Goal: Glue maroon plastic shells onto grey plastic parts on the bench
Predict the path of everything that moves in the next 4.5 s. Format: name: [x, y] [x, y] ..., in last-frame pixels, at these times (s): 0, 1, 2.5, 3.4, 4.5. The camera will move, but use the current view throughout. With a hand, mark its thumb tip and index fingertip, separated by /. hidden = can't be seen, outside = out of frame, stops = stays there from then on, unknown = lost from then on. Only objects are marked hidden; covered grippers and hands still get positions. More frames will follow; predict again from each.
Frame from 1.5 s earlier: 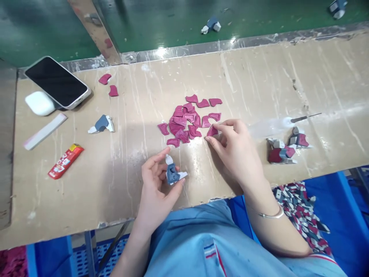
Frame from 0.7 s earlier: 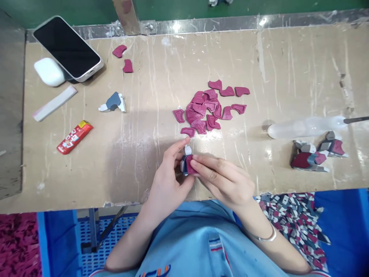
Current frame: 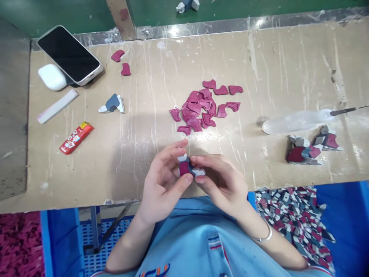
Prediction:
grey plastic part: [188, 167] [186, 162] [204, 165] [204, 166] [214, 160]
maroon plastic shell: [184, 168] [184, 165] [200, 172] [201, 175] [213, 165]
left hand: [193, 176]/[188, 153] [196, 173]/[185, 158] [207, 174]/[185, 159] [204, 175]/[198, 169] [224, 165]/[196, 169]
right hand: [196, 177]/[190, 161] [198, 176]/[197, 172] [212, 171]/[193, 159] [211, 170]/[205, 161] [233, 166]/[227, 138]

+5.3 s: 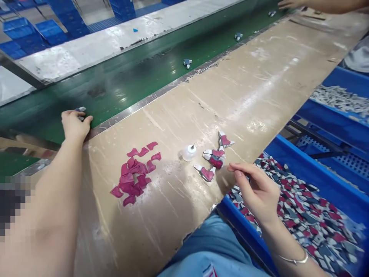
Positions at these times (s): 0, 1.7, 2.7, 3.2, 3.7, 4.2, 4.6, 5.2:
grey plastic part: [81, 113] [133, 236] [132, 236] [133, 235] [132, 238] [132, 238] [131, 236] [128, 235]
maroon plastic shell: hidden [141, 187] [141, 187] [141, 187] [141, 187] [149, 188] [135, 221] [133, 235]
translucent glue bottle with needle tip: [190, 152] [173, 207] [167, 221] [174, 211] [177, 161] stops
left hand: [100, 112]/[86, 118] [151, 233]/[141, 202] [150, 232]/[139, 202] [151, 232]/[141, 202] [151, 232]/[139, 205] [150, 234]/[142, 204] [149, 232]/[139, 201] [146, 239]/[141, 202]
right hand: [234, 170]/[226, 168] [156, 230]/[159, 202] [157, 243]/[153, 206] [169, 226]/[162, 198] [173, 170]/[149, 183] [149, 191]/[147, 186] [140, 218]/[132, 227] [145, 240]/[133, 250]

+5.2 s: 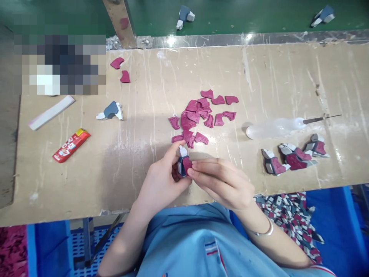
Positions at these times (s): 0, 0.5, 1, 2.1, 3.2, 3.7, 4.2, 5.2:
grey plastic part: [183, 162] [181, 162] [181, 164] [182, 162] [192, 161] [195, 162] stops
maroon plastic shell: [187, 165] [182, 165] [179, 167] [178, 165] [188, 167] [190, 168] stops
left hand: [186, 175]/[187, 144] [188, 178]/[187, 142] [191, 175]/[189, 143] [189, 169]/[186, 149] [190, 169]/[165, 165] [191, 170]/[168, 168] [189, 168]/[171, 170] [199, 170]/[165, 176]
right hand: [196, 176]/[185, 177] [192, 175]/[180, 176] [186, 176]/[201, 170] [187, 176]/[202, 178] [195, 165]/[181, 158] [194, 167]/[189, 160] [194, 168]/[187, 160] [201, 161]/[179, 158]

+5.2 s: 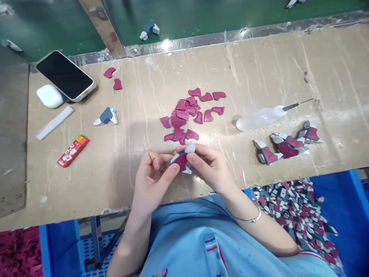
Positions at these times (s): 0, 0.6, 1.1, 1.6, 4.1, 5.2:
maroon plastic shell: [269, 155] [269, 155] [262, 152] hidden hidden hidden
grey plastic part: [183, 156] [238, 166] [283, 144] hidden hidden hidden
maroon plastic shell: [181, 162] [235, 171] [285, 150] hidden hidden hidden
grey plastic part: [294, 2] [294, 2] [294, 2] [294, 2] hidden [181, 161]
translucent glue bottle with needle tip: [260, 119] [260, 119] [260, 119] [260, 119] [254, 116] [227, 158]
bunch of assembled maroon and grey parts: [287, 145] [287, 145] [297, 142] [355, 179] hidden hidden
left hand: [185, 162]/[158, 171] [177, 171]/[171, 166] [168, 77]/[154, 84] [181, 74]/[166, 81] unknown
right hand: [186, 154]/[171, 154] [234, 165]/[227, 164] [273, 137]/[266, 136] [350, 159]/[341, 155] [250, 117]/[255, 107] [211, 167]/[213, 148]

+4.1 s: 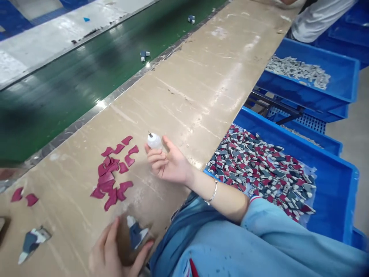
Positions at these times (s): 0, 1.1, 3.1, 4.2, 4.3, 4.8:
grey plastic part: hidden [128, 221] hidden [115, 231] [116, 231] [118, 228]
maroon plastic shell: [133, 150] [133, 150] [133, 150] [131, 208] [127, 212] [112, 229]
translucent glue bottle with needle tip: [155, 144] [140, 203] [159, 167] [165, 138] stops
right hand: [160, 140]/[148, 142] [133, 220]/[135, 198] [160, 162]/[151, 165] [133, 206]/[126, 209] [133, 208]/[120, 213] [137, 224]/[102, 242]

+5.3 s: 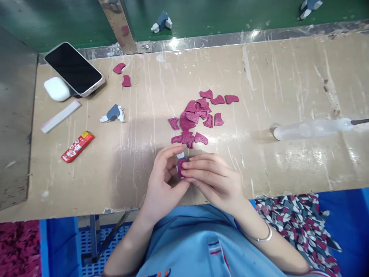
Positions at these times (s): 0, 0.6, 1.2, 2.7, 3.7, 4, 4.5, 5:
grey plastic part: [182, 165] [186, 167] [188, 165] [193, 181] [298, 161] stops
maroon plastic shell: [183, 167] [182, 168] [190, 171] [191, 184] [303, 163] stops
grey plastic part: [310, 7] [310, 7] [310, 7] [310, 7] [190, 12] [182, 5] [213, 191] [181, 189]
translucent glue bottle with needle tip: [313, 129] [313, 129] [313, 129] [313, 129] [313, 129] [313, 129] [297, 116] [290, 99]
left hand: [188, 174]/[183, 149] [192, 174]/[185, 154] [190, 177]/[192, 149] [215, 191]/[179, 179] [194, 22]/[190, 7] [197, 26]/[184, 17] [196, 196]/[186, 183] [180, 187]/[179, 165]
right hand: [191, 176]/[176, 175] [191, 179]/[205, 172] [192, 171]/[182, 152] [213, 173]/[186, 183] [356, 171]/[341, 161] [352, 177]/[325, 167] [300, 119]/[270, 130] [271, 113]/[292, 93]

